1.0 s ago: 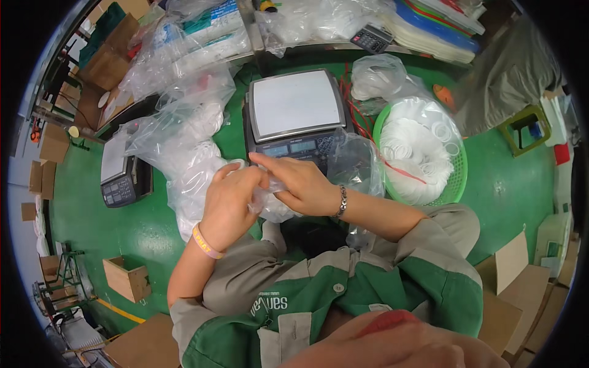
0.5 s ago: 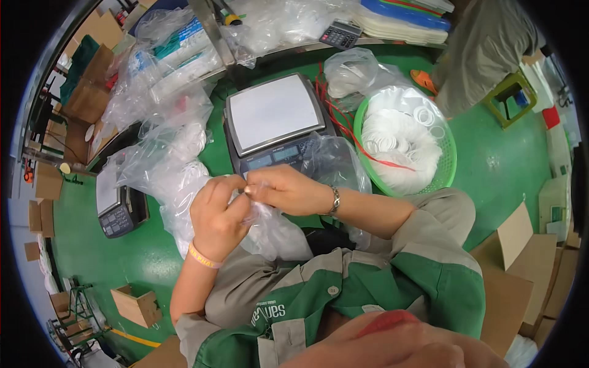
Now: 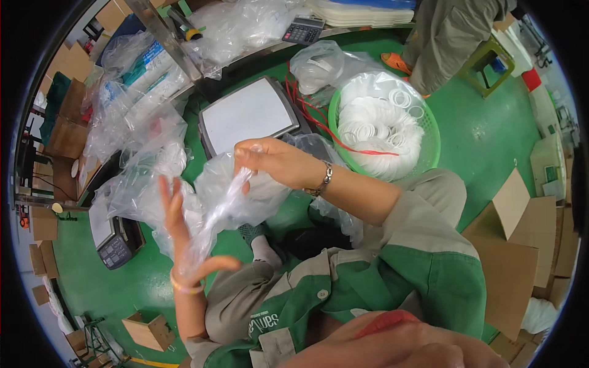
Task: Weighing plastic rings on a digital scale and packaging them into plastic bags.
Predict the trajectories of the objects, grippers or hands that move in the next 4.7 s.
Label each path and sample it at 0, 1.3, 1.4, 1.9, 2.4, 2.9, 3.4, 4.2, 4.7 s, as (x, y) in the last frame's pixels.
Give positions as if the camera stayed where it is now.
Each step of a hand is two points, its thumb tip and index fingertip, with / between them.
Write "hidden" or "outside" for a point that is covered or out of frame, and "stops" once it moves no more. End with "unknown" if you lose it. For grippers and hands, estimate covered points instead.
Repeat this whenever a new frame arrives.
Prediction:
clear plastic bag of white rings: (237, 190) (161, 298) (181, 315) (224, 286) hidden hidden hidden hidden hidden
clear plastic bag of white rings: (184, 208) (184, 208) (184, 208) (180, 238) (256, 223) (275, 192) (297, 166) (278, 233) (290, 226)
left hand: (231, 238)/(192, 204) (145, 311)/(145, 301) (182, 310)/(178, 310) (181, 247)/(184, 245) (262, 262)/(248, 230) (230, 279)/(208, 224) (229, 241)/(180, 187) (250, 237)/(242, 185) (239, 239)/(262, 216)
right hand: (236, 159)/(241, 181) (244, 178)/(229, 167) (242, 172)/(231, 166) (248, 189)/(236, 183) (248, 236)/(212, 217) (319, 110)/(303, 128) (374, 86)/(374, 114) (250, 200)/(247, 197) (248, 189)/(253, 193)

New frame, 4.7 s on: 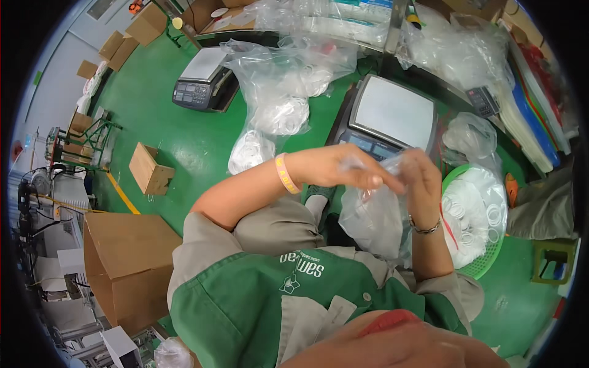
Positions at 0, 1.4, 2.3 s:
clear plastic bag of white rings: (375, 214) (362, 208) (368, 180)
left hand: (381, 186)/(396, 189) (355, 186)/(357, 182) (353, 149)/(366, 139)
right hand: (401, 162)/(398, 168) (376, 175)/(376, 181) (374, 195)/(397, 129)

